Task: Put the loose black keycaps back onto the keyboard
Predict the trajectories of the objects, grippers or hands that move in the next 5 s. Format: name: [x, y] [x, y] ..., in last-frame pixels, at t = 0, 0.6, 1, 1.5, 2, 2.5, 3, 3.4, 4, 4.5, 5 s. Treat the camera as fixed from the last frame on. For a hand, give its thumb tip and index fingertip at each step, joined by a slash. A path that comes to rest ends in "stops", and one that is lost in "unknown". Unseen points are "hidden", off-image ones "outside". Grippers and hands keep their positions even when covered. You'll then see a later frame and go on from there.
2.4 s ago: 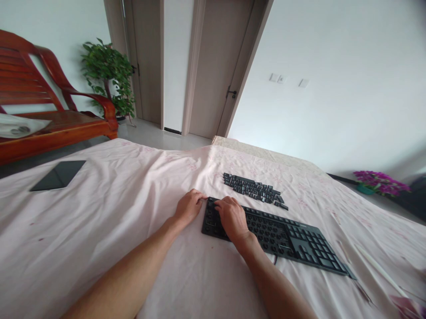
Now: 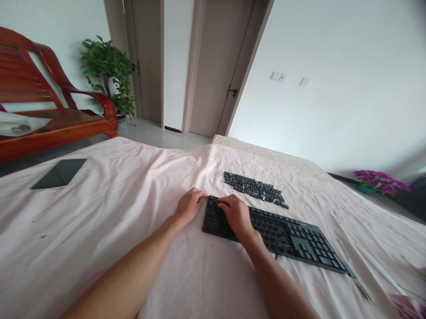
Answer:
left hand: [202, 199]/[208, 197] [202, 199]/[208, 196] [201, 199]/[208, 197] [201, 200]/[208, 197] [201, 200]/[208, 197] [206, 198]/[213, 194] [220, 204]/[221, 200] [220, 204]/[221, 200] [206, 196]/[211, 193] [199, 202]/[211, 195] [199, 202]/[210, 196]
right hand: [222, 203]/[219, 201] [218, 205]/[216, 204] [221, 208]/[217, 210] [222, 213]/[216, 212] [217, 207]/[215, 203] [218, 204]/[217, 201] [225, 205]/[223, 206] [226, 207]/[224, 208] [225, 204]/[223, 203] [220, 205]/[218, 204] [217, 204]/[217, 206]

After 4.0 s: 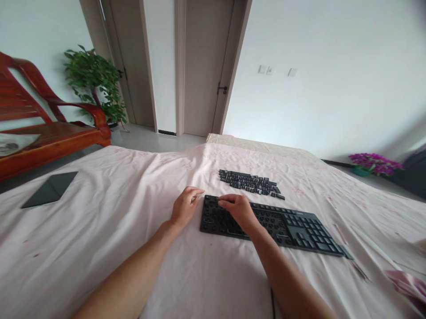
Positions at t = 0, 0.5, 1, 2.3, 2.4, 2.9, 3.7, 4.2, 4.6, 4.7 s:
left hand: [200, 196]/[205, 192] [195, 202]/[206, 195] [195, 203]/[205, 195] [194, 206]/[205, 197] [193, 207]/[204, 197] [193, 208]/[204, 198] [195, 202]/[203, 199] stops
right hand: [219, 201]/[218, 201] [215, 203]/[213, 202] [213, 203]/[213, 205] [226, 207]/[215, 201] [226, 207]/[215, 201] [229, 201]/[220, 196] [234, 182]/[235, 185] [232, 185]/[232, 186] stops

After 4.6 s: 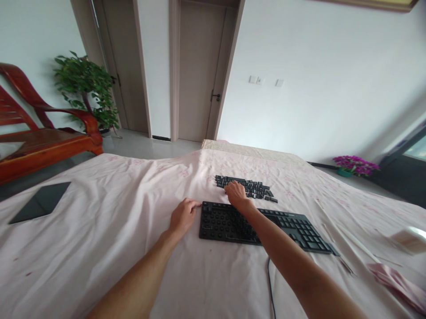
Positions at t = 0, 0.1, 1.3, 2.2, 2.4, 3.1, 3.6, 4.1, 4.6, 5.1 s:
black keycap: [226, 192] [226, 192] [215, 209] hidden hidden [215, 209] stops
black keycap: hidden hidden hidden hidden hidden hidden [233, 191] [226, 198] [225, 198] [221, 209]
right hand: [230, 190]/[228, 193] [230, 191]/[228, 193] [216, 210]/[215, 211] [221, 218]/[213, 212] [222, 218]/[213, 210] [239, 192]/[236, 191] [234, 190]/[233, 193] [227, 197]/[226, 196] [227, 198]/[225, 198] [223, 209]/[221, 207]

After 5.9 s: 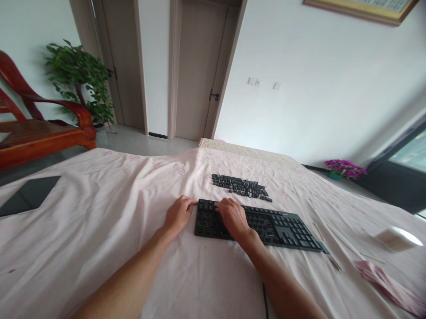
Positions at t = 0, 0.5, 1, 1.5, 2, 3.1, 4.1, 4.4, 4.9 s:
black keycap: hidden hidden hidden hidden hidden [231, 189] [228, 196] [227, 193] [222, 208]
right hand: [217, 209]/[216, 209] [218, 209]/[216, 211] [220, 209]/[218, 210] [217, 209]/[215, 211] [221, 214]/[215, 212] [235, 190]/[230, 191] [230, 196]/[228, 194] [229, 195]/[226, 193] [224, 210]/[221, 207]

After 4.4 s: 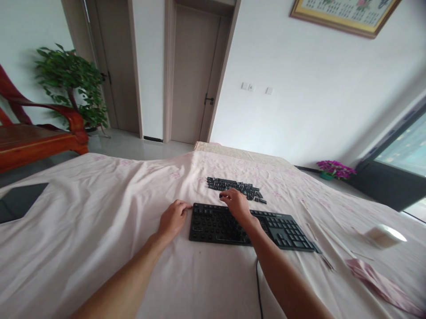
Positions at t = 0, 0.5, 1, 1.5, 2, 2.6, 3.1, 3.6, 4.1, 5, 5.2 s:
black keycap: [221, 196] [216, 211] [215, 212] [215, 212] [214, 211] hidden hidden hidden [215, 212] stops
right hand: [223, 198]/[221, 196] [218, 213]/[215, 210] [217, 213]/[215, 215] [218, 213]/[215, 214] [218, 214]/[216, 217] [222, 219]/[215, 216] [222, 221]/[214, 215] [223, 215]/[213, 212] [236, 196]/[233, 194] [231, 194]/[231, 195] [229, 195]/[228, 196]

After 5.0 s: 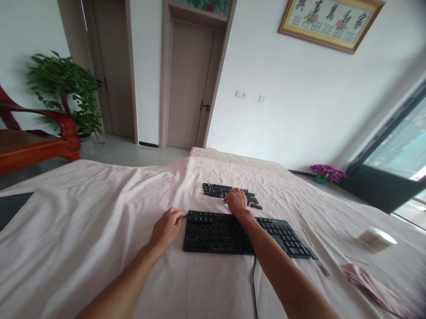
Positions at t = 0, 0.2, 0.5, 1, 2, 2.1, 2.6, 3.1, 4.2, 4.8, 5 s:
black keycap: [226, 201] [223, 202] [223, 202] [222, 202] [219, 204] [219, 203] [218, 217] [216, 220] hidden [215, 220] [215, 220]
right hand: [226, 200]/[226, 201] [224, 201]/[224, 202] [225, 201]/[223, 200] [223, 203]/[223, 203] [221, 204]/[219, 202] [221, 204]/[219, 203] [220, 217]/[217, 215] [217, 221]/[214, 219] [222, 228]/[215, 225] [238, 206]/[233, 204] [236, 199]/[233, 200]

